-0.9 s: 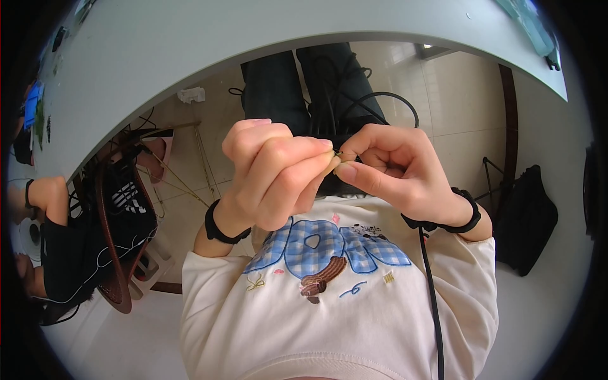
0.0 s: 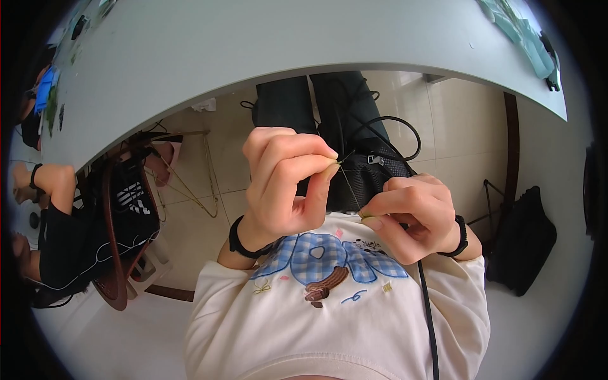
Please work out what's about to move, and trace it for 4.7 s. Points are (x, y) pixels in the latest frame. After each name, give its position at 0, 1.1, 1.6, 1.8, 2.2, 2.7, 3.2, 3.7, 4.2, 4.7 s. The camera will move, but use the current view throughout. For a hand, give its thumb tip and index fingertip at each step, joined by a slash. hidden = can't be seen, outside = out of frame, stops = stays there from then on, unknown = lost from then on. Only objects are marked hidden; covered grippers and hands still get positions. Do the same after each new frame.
thin green fishing line with hook: (350, 186) (343, 163) (346, 162) (351, 154) (341, 152) (331, 165) (333, 149) (323, 147) (331, 131) (330, 133)
left hand: (328, 158)/(326, 160) (332, 163)/(328, 163) (333, 170)/(329, 147) (330, 166)/(337, 153) (331, 157)/(328, 154) (320, 149)/(320, 148) (287, 134)/(280, 133) (309, 141)/(304, 141) (306, 132)/(303, 129) (313, 136)/(312, 130)
right hand: (368, 215)/(368, 212) (354, 170)/(350, 166) (356, 167)/(351, 164) (358, 159)/(353, 160) (352, 158)/(344, 160) (340, 175)/(335, 176) (382, 159)/(370, 135) (354, 152)/(346, 134) (363, 127)/(360, 115) (357, 129)/(348, 125)

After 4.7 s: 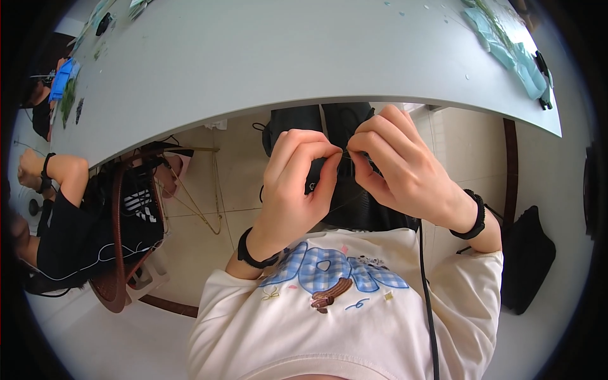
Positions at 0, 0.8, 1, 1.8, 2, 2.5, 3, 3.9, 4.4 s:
thin green fishing line with hook: (346, 154) (397, 116) (402, 116) (445, 167) (446, 174) (445, 170) (448, 161) (436, 121) (377, 55)
left hand: (331, 156)/(332, 151) (307, 151)/(305, 147) (310, 154)/(307, 150) (344, 195)/(328, 186) (343, 200)/(337, 192) (340, 190)/(331, 184) (336, 182)/(330, 177) (305, 158)/(301, 165) (233, 60)/(229, 66)
right hand: (368, 152)/(362, 148) (527, 79)/(531, 76) (540, 86)/(544, 84) unknown

